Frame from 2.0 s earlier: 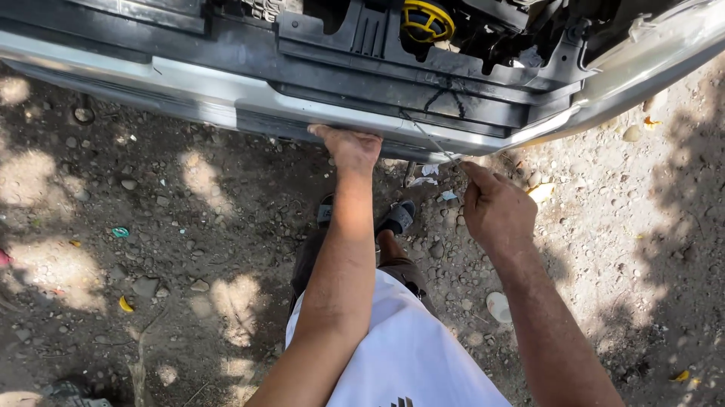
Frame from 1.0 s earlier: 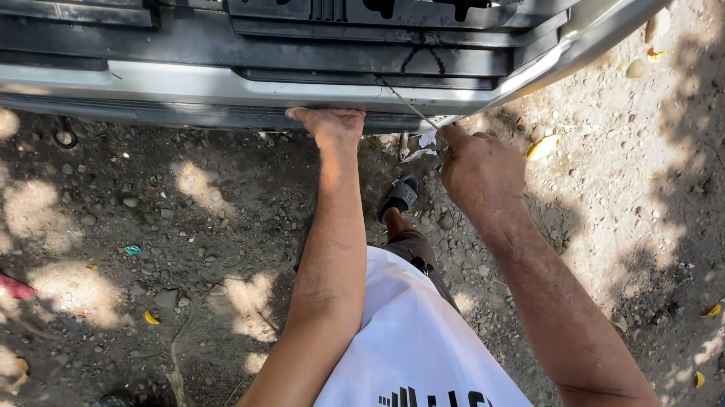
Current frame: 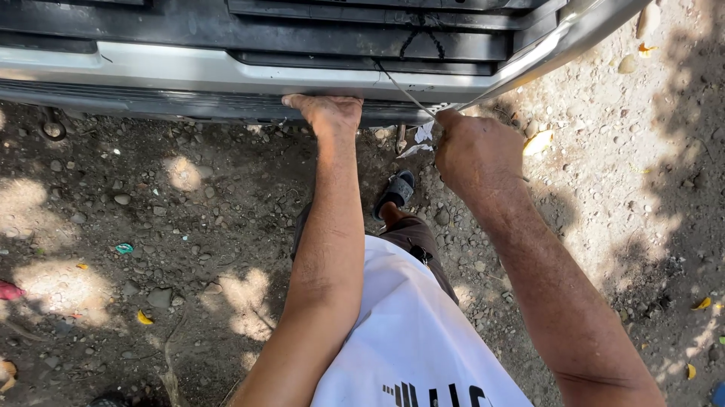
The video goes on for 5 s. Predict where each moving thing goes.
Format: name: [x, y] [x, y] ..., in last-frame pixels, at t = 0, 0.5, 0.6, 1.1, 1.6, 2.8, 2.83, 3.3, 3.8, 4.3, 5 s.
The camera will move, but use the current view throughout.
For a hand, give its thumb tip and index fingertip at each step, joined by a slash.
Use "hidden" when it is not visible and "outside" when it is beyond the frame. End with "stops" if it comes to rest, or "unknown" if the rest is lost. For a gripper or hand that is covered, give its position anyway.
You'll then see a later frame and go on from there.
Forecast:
thin metal rod: [415, 99] [409, 104] [411, 106] [410, 107] [406, 119] [412, 119] [412, 119] [408, 120] [407, 119] [413, 118] [415, 118]
left hand: [284, 105]/[316, 82] [287, 107]/[317, 84] [287, 107]/[318, 85] [290, 110]/[320, 89] [290, 111]/[321, 92] [293, 116]/[325, 91] stops
right hand: [448, 133]/[443, 121] [445, 134]/[441, 128] [444, 134]/[440, 128] [445, 137]/[440, 128] [442, 148]/[438, 142] [444, 151]/[437, 140] [445, 151]/[436, 140] [442, 155]/[435, 145] [443, 153]/[436, 148] [448, 147]/[443, 137] [451, 150]/[445, 139]

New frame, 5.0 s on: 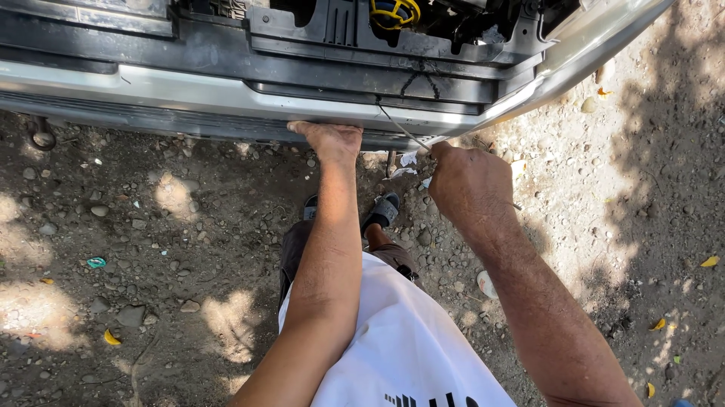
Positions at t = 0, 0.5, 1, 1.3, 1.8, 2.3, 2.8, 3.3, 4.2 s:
thin metal rod: [410, 135] [411, 136] [412, 136] [410, 136] [412, 149] [403, 144] [402, 140] [406, 123] [401, 113]
left hand: [289, 129]/[322, 109] [291, 131]/[324, 109] [290, 128]/[323, 105] [285, 128]/[317, 109] [287, 129]/[322, 107] [285, 129]/[317, 109] [286, 128]/[319, 106] [287, 111]/[323, 89] [275, 95]/[310, 83]
right hand: [443, 165]/[437, 155] [444, 168]/[441, 158] [445, 165]/[437, 156] [441, 169]/[437, 157] [435, 187]/[432, 170] [431, 182]/[427, 165] [430, 180]/[427, 166] [437, 158]/[430, 140] [424, 140]/[422, 124]

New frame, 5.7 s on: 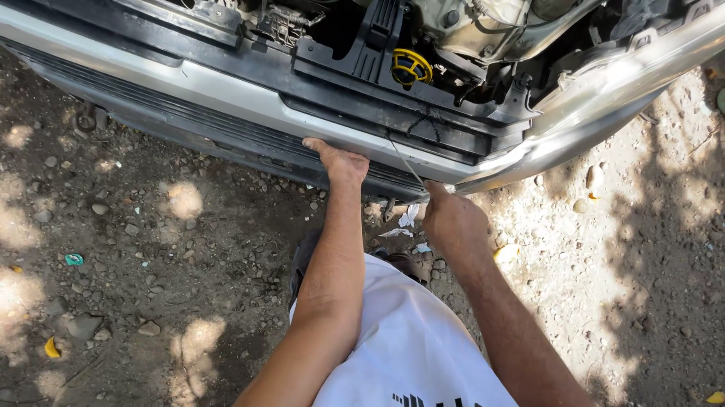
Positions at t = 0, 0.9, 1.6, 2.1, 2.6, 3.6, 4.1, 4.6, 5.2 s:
thin metal rod: [412, 171] [544, 222] [498, 234] [575, 166] outside outside outside outside outside
left hand: [303, 144]/[334, 134] [397, 97]/[429, 85] [381, 88]/[422, 83] [337, 195]/[352, 168] [346, 228]/[360, 201] [358, 207]/[368, 185] unknown
right hand: [435, 202]/[431, 184] [568, 248]/[554, 241] [529, 257]/[516, 251] [616, 216]/[601, 200] outside outside outside outside outside

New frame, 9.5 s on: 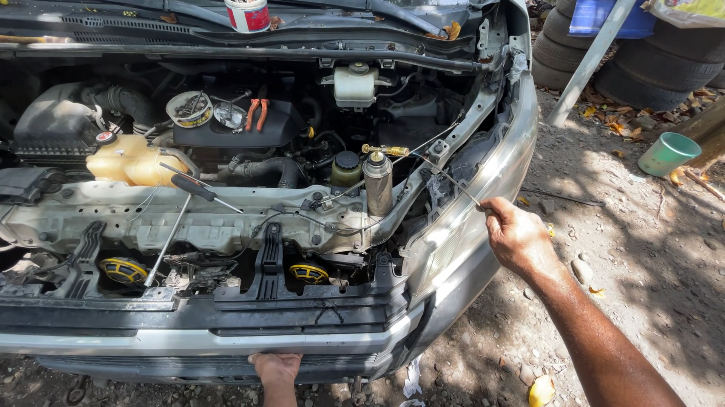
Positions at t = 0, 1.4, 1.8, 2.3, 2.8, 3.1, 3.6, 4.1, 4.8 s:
thin metal rod: [459, 184] [457, 184] [458, 184] [461, 185] [452, 237] [369, 357] [336, 361] [338, 353] [333, 349]
left hand: [249, 358]/[268, 343] [250, 358]/[268, 343] [252, 358]/[268, 342] [255, 355]/[274, 341] [268, 338]/[291, 318] [273, 352]/[295, 333] [278, 354]/[302, 340] [280, 351]/[305, 341] [281, 344]/[306, 330]
right hand: [489, 214]/[483, 204] [488, 213]/[481, 204] [488, 213]/[481, 203] [492, 215]/[486, 205] [480, 279]/[472, 270] [388, 385]/[385, 376] [347, 398]/[347, 393] [343, 386]/[345, 381] [339, 382]/[341, 375]

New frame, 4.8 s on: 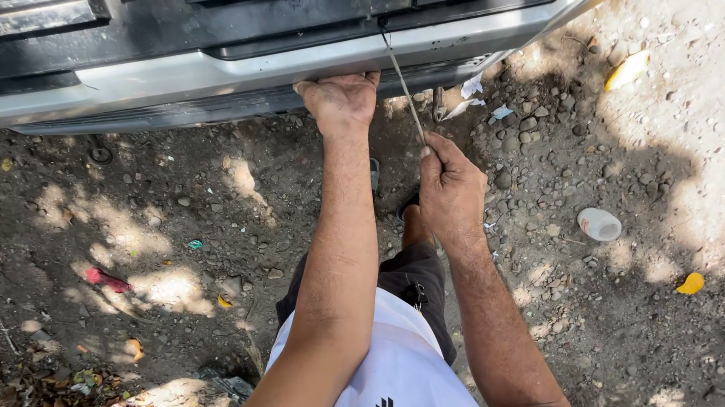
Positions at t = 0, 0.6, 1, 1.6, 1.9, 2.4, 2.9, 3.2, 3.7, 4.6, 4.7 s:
left hand: [294, 79]/[326, 45] [299, 81]/[331, 50] [300, 82]/[332, 51] [299, 83]/[331, 55] [299, 85]/[332, 56] [299, 88]/[331, 60] [298, 89]/[331, 62] [299, 91]/[330, 66] stops
right hand: [428, 151]/[426, 136] [433, 147]/[434, 130] [432, 148]/[433, 131] [436, 152]/[436, 133] [441, 151]/[439, 133] [441, 154]/[441, 136] [441, 155]/[440, 138] [441, 156]/[440, 140] [437, 157]/[435, 143] [433, 160]/[430, 148] [433, 161]/[430, 149]

